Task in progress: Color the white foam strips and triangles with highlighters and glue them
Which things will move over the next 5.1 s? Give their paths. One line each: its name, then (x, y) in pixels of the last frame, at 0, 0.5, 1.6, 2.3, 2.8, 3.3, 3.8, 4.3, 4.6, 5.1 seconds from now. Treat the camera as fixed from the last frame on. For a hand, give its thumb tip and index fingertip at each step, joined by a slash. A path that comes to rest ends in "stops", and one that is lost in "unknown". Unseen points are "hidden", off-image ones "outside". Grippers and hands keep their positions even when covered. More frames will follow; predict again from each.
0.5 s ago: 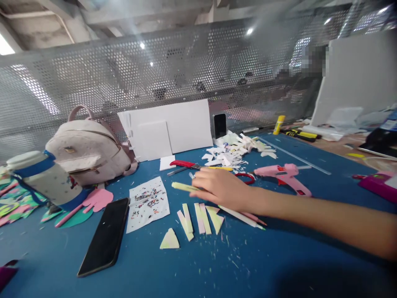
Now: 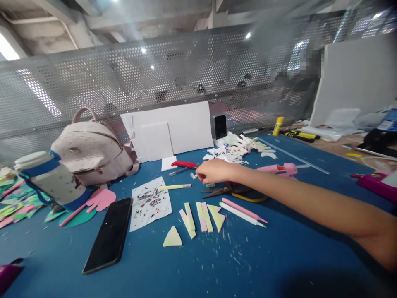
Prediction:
pink and pale green highlighter pair: (243, 213) (243, 213) (249, 202) (179, 211) (177, 213) (157, 192) (158, 192) (160, 192) (157, 190) (155, 193)
pale green highlighter cap: hidden hidden (271, 180) (197, 196) (193, 203) (167, 176) (165, 178) (169, 179) (163, 176) (157, 177)
right hand: (198, 184)/(198, 178) (215, 184)/(213, 186) (271, 183)/(267, 181) (196, 198)/(196, 194) (188, 207)/(197, 201) (183, 148)/(183, 150) (189, 182)/(187, 176) (185, 179)/(183, 174) (184, 189)/(182, 182) (177, 192)/(177, 188)

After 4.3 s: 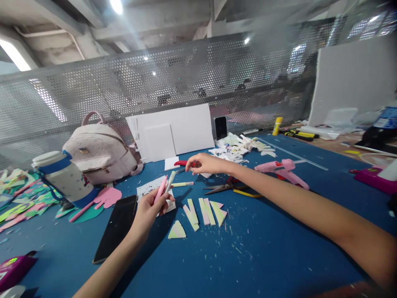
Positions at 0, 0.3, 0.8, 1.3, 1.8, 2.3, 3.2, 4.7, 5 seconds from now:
yellow highlighter: (180, 185) (178, 184) (173, 179) (166, 186) (161, 183) (166, 186) (149, 184) (158, 189) (160, 189)
pink and pale green highlighter pair: (164, 188) (162, 186) (160, 189) (157, 189) (158, 188) (161, 189) (144, 182) (167, 195) (167, 196)
pale green highlighter cap: (172, 175) (167, 173) (162, 174) (154, 172) (156, 172) (161, 175) (141, 168) hidden hidden
left hand: (169, 191)/(171, 189) (166, 189)/(169, 192) (166, 188)/(170, 190) (160, 187)/(165, 198) (161, 190)/(166, 196) (165, 191)/(170, 191) (149, 183)/(154, 183) (170, 198)/(176, 194) (171, 199)/(178, 193)
right hand: (188, 176)/(186, 172) (187, 186)/(185, 180) (180, 189)/(180, 185) (167, 191)/(178, 198) (169, 189)/(169, 195) (169, 192)/(169, 195) (171, 194)/(173, 187) (175, 190)/(174, 190) (173, 191)/(169, 194)

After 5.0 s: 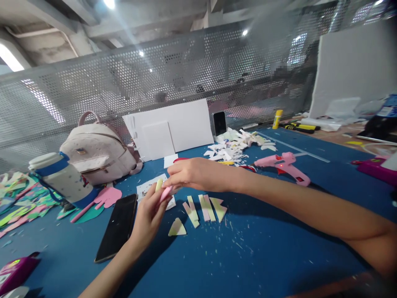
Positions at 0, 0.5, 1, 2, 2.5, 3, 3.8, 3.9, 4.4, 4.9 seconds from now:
yellow highlighter: (158, 187) (155, 185) (164, 191) (154, 200) (154, 194) (153, 189) (160, 187) (160, 191) (162, 217) (164, 218)
pink and pale green highlighter pair: (166, 194) (165, 187) (178, 197) (144, 183) (141, 182) (140, 181) (149, 184) (138, 181) (141, 187) (147, 191)
pale green highlighter cap: hidden (176, 179) (191, 190) (144, 167) (135, 165) (136, 165) (155, 174) (141, 169) (145, 173) (152, 177)
left hand: (170, 196)/(177, 190) (166, 191)/(172, 187) (171, 200)/(180, 194) (146, 180)/(156, 182) (140, 184)/(147, 178) (139, 178)/(146, 181) (151, 187)/(155, 177) (142, 182)/(145, 168) (145, 190)/(153, 192) (151, 195)/(157, 196)
right hand: (172, 189)/(167, 191) (189, 163)/(170, 163) (179, 176)/(175, 177) (179, 177)/(179, 177) (169, 218)/(173, 213) (164, 206)/(171, 204) (164, 188)/(177, 193) (166, 191)/(180, 195) (160, 226)/(179, 213) (164, 221)/(177, 216)

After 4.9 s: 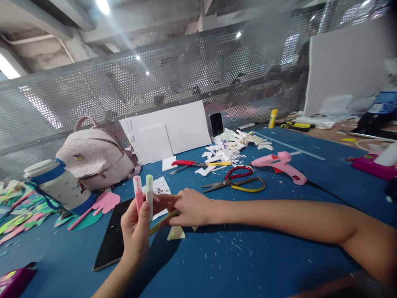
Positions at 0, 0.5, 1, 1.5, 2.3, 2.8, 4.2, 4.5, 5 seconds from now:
yellow highlighter: (163, 223) (184, 178) (186, 173) stops
pink and pale green highlighter pair: (145, 195) (170, 187) (188, 181) (183, 182) stops
pink hot glue gun: (280, 163) (280, 163) (280, 163) (280, 163) (280, 163) (280, 163) (280, 163) (279, 164) (273, 158)
yellow-green foam triangle: (176, 233) (176, 233) (176, 233) (176, 233) (177, 229) (178, 225) (197, 253) (205, 251) (205, 251)
pale green highlighter cap: (150, 181) (181, 182) (196, 181) stops
left hand: (149, 200)/(155, 200) (174, 190)/(170, 190) (189, 183)/(187, 178) (172, 238)/(171, 215) (175, 234)/(180, 205) (175, 229)/(179, 202) (195, 260)/(198, 224) (196, 253)/(209, 226) (202, 221)/(204, 205)
right hand: (163, 225)/(176, 220) (182, 175)/(182, 170) (177, 154)/(178, 155) (210, 199)/(201, 185) (198, 227)/(185, 198) (199, 230)/(181, 200) (278, 188)/(304, 196) (278, 173)/(285, 166) (265, 165)/(272, 176)

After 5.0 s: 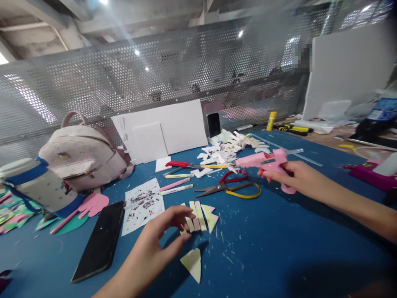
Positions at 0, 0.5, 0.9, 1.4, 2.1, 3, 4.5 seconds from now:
pink hot glue gun: (270, 164) (242, 187) (242, 190) (240, 190) (270, 153) (290, 151) (294, 150)
small white foam scrap: hidden (198, 200) (195, 204) (192, 205) (179, 200) hidden hidden
left hand: (190, 232)/(194, 213) (205, 204)/(202, 197) (204, 206)/(199, 203) (200, 207)/(194, 203) (184, 199)/(177, 198) (224, 159)/(221, 155) (230, 160)/(228, 154)
right hand: (260, 171)/(268, 183) (236, 199)/(240, 204) (236, 204)/(240, 211) (235, 205)/(238, 210) (261, 161)/(266, 171) (280, 157)/(279, 163) (283, 156)/(283, 164)

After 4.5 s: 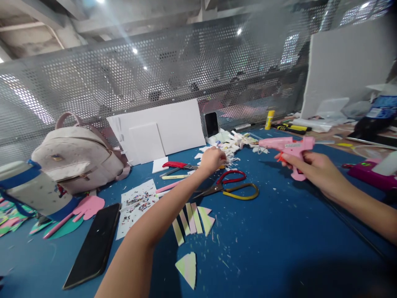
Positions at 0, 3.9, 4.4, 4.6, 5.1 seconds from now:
pink hot glue gun: (292, 150) (178, 241) (189, 232) (193, 228) (202, 220)
yellow-green foam triangle: (188, 268) (188, 268) (188, 268) (188, 268) (175, 249)
right hand: (280, 156)/(281, 164) (175, 258)/(197, 252) unknown

